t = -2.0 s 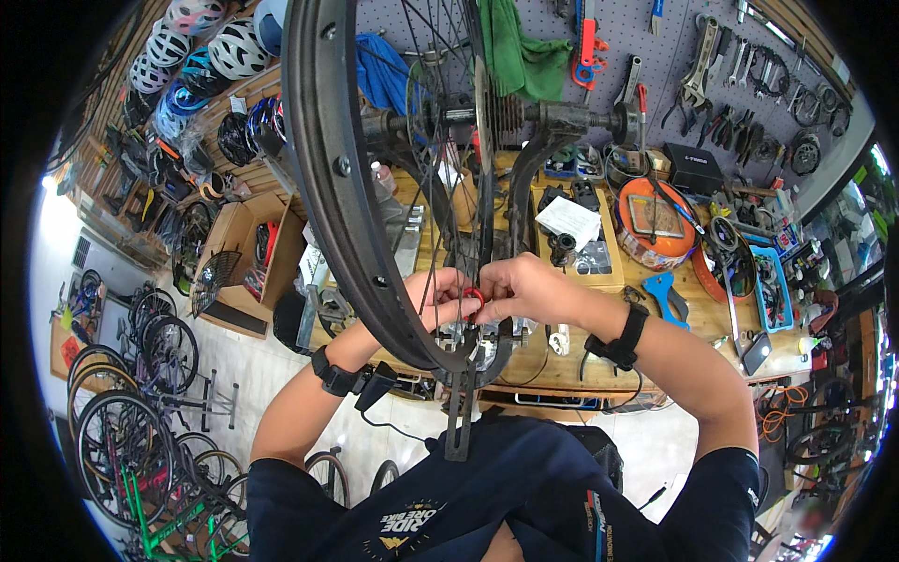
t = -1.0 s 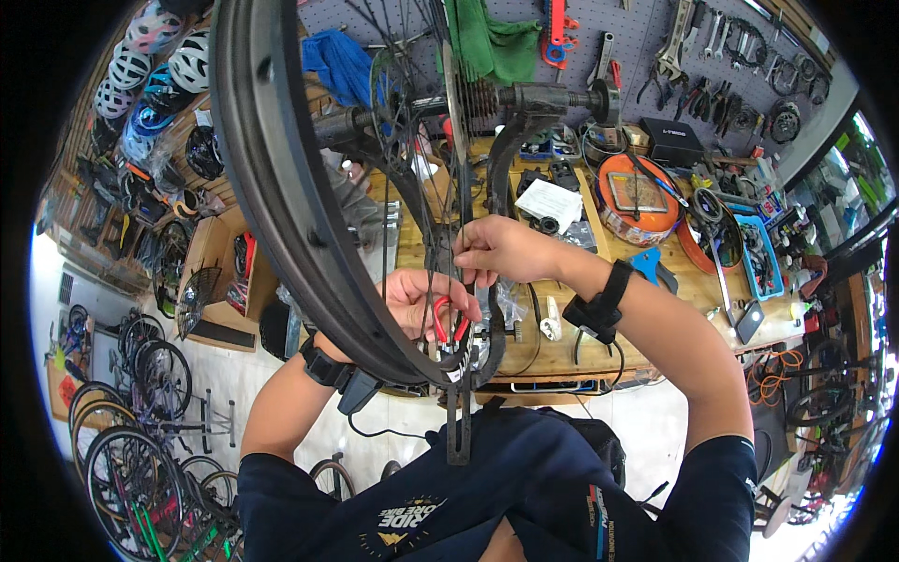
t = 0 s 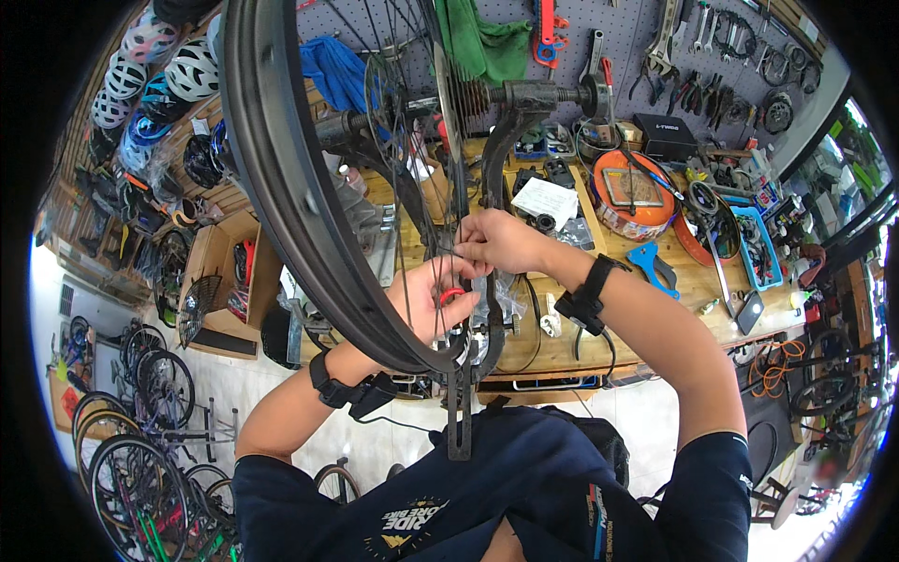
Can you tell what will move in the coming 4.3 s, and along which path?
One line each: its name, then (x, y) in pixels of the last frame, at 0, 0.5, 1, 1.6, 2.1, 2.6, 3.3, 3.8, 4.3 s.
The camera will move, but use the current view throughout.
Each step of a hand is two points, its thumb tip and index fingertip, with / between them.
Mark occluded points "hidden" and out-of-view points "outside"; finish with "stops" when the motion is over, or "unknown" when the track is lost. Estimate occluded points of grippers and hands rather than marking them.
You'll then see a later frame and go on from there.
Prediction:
red spoke wrench: (452, 302) (449, 313) (460, 289) (452, 297) (446, 309) (451, 296) (455, 292) (475, 277) (469, 299)
left hand: (480, 297)/(476, 275) (453, 305)/(469, 302) (481, 292)/(444, 294) (481, 295)/(478, 296) (446, 316)/(469, 298) (468, 307)/(461, 302) (420, 267)/(429, 255) (458, 297)/(456, 251) (448, 280)/(445, 249)
right hand: (461, 251)/(467, 252) (459, 259)/(466, 262) (477, 253)/(482, 246) (477, 263)/(470, 237) (456, 270)/(454, 244) (458, 256)/(471, 232) (457, 286)/(473, 288) (484, 274)/(478, 275) (473, 298)/(461, 294)

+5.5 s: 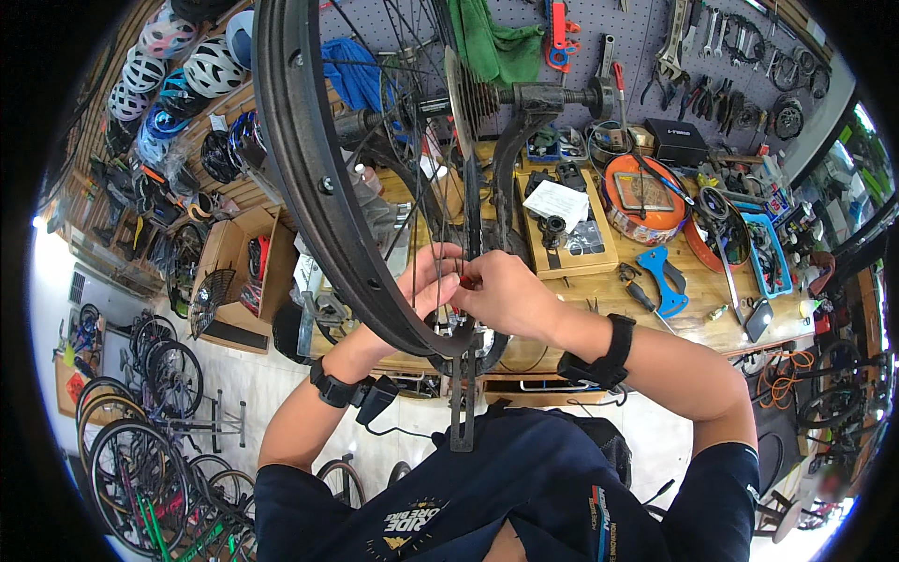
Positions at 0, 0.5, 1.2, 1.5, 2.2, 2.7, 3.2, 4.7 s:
red spoke wrench: (466, 287) (465, 289) (467, 287) (466, 286) (465, 290) (467, 290) (465, 288) (452, 307)
left hand: (455, 277)/(462, 253) (450, 277)/(459, 250) (444, 276)/(454, 263) (468, 296)/(473, 285) (485, 298)/(460, 300) (486, 294)/(472, 294) (480, 299)/(472, 295) (448, 295)/(465, 297)
right hand: (456, 295)/(465, 288) (448, 299)/(461, 301) (448, 301)/(463, 285) (468, 302)/(474, 291) (475, 429)/(464, 399) (473, 431)/(453, 416) (469, 436)/(457, 436) (462, 270)/(457, 267)

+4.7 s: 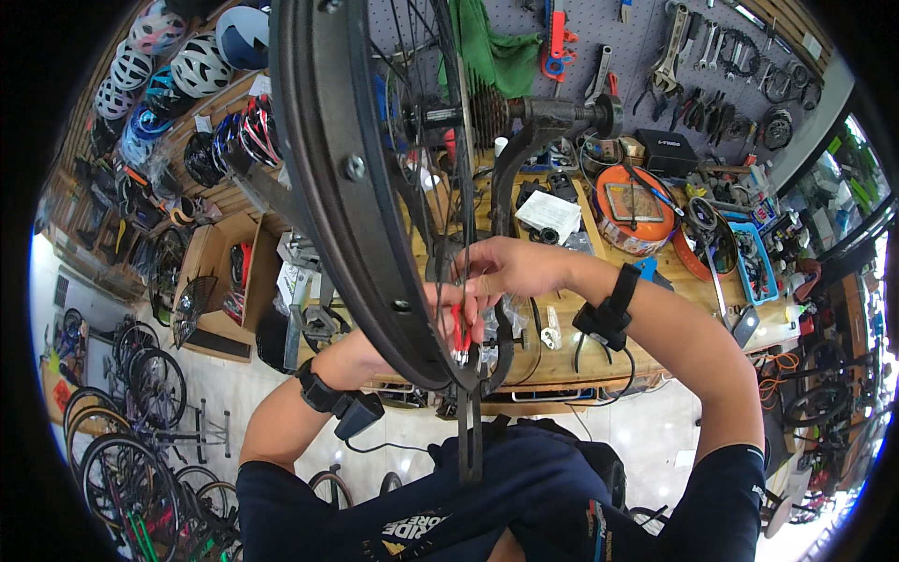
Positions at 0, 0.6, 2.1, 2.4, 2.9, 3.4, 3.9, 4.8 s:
red spoke wrench: (461, 332) (465, 316) (465, 312) (465, 307) (466, 309) (460, 329) (456, 326) (467, 307)
left hand: (459, 321)/(472, 320) (489, 311)/(476, 303) (490, 318)/(460, 322) (492, 311)/(459, 316) (487, 309)/(475, 306) (451, 319)/(489, 305) (429, 299)/(482, 303) (494, 306)/(465, 311)
right hand: (463, 288)/(456, 283) (464, 272)/(462, 265) (464, 274)/(458, 259) (464, 270)/(458, 254) (463, 274)/(460, 257) (464, 289)/(455, 284) (460, 292)/(458, 292) (465, 265)/(461, 253)

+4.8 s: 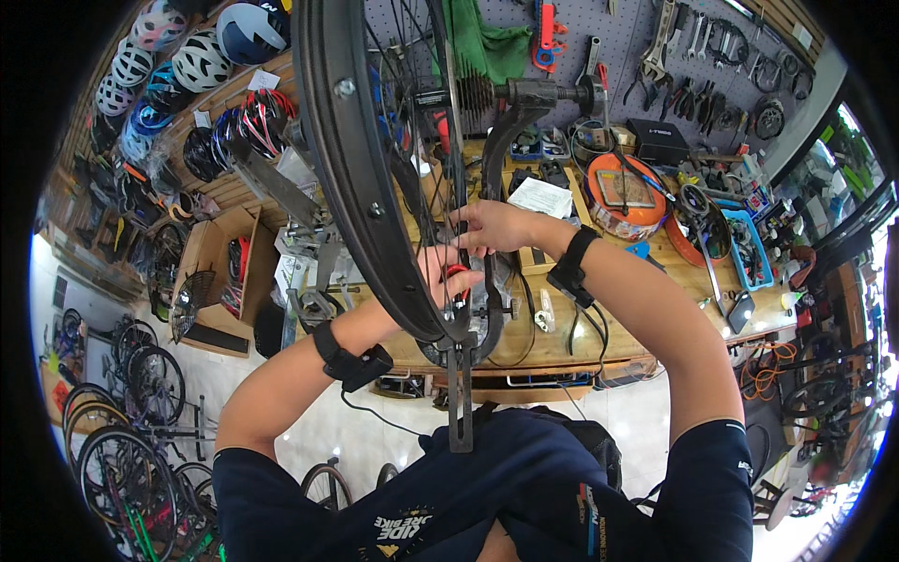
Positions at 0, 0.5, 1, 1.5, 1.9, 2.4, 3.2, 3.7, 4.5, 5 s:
left hand: (485, 277)/(457, 283) (472, 278)/(442, 289) (408, 212)/(424, 209) (433, 219)/(446, 219) (436, 217)/(449, 220) (431, 221)/(445, 224) (434, 243)/(443, 247) (466, 297)/(453, 283) (472, 288)/(450, 290) (451, 282)/(463, 279)
right hand: (457, 242)/(453, 233) (455, 243)/(460, 237) (462, 277)/(470, 272) (470, 278)/(459, 272) (466, 279)/(455, 275) (453, 288)/(439, 288) (450, 282)/(453, 296) (473, 247)/(475, 270) (447, 222)/(462, 206) (447, 227)/(463, 216)

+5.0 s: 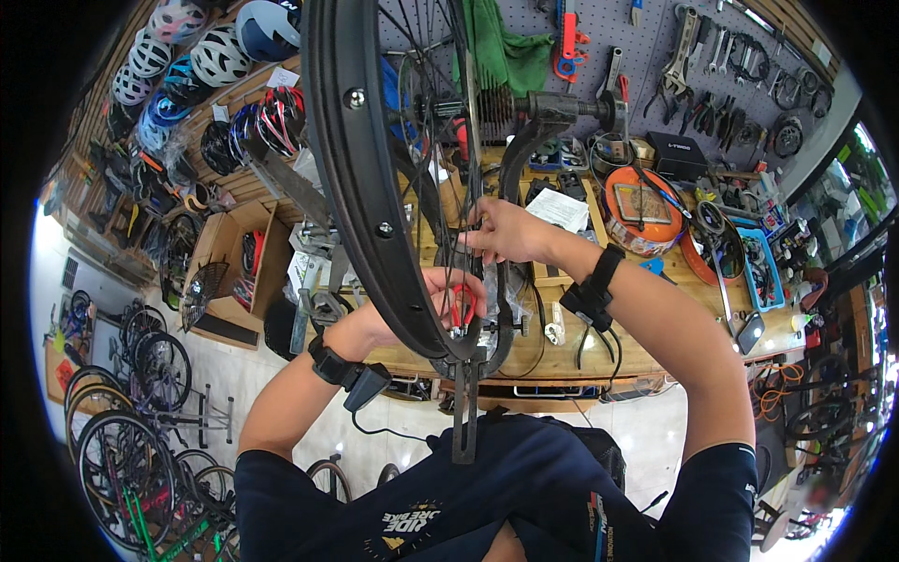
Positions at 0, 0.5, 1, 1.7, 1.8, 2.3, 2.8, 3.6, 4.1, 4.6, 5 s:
left hand: (461, 299)/(474, 295) (493, 298)/(478, 285) (481, 304)/(487, 292) (490, 302)/(462, 303) (492, 303)/(460, 310) (474, 307)/(485, 298) (461, 301)/(472, 299) (489, 301)/(466, 301) (436, 286)/(481, 270) (446, 296)/(479, 291) (484, 297)/(480, 297)

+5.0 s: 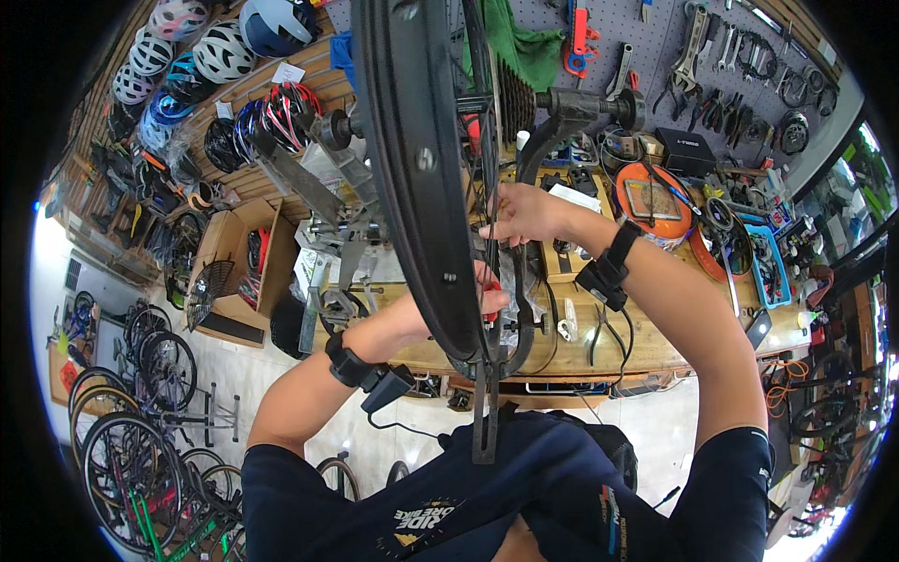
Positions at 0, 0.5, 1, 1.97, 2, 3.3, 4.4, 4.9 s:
black spoked bicycle wheel: (458, 112) (465, 111) (461, 112) (463, 112) (462, 112) (438, 115) (470, 118) (459, 112)
red spoke wrench: (490, 299) (488, 293) (479, 292) (575, 252) (576, 254) (639, 324) (625, 391) (589, 351)
left hand: (507, 295)/(500, 295) (512, 297)/(491, 300) (500, 300)/(481, 305) (481, 216)/(480, 240) (477, 206)/(479, 235) (475, 250)/(466, 225) (491, 290)/(490, 264) (479, 292)/(481, 264)
right hand: (483, 235)/(496, 221) (481, 233)/(497, 211) (495, 281)/(498, 281) (582, 246)/(568, 241) (587, 250)/(573, 244) (644, 320)/(635, 310) (630, 388)/(627, 372) (595, 350)/(588, 334)

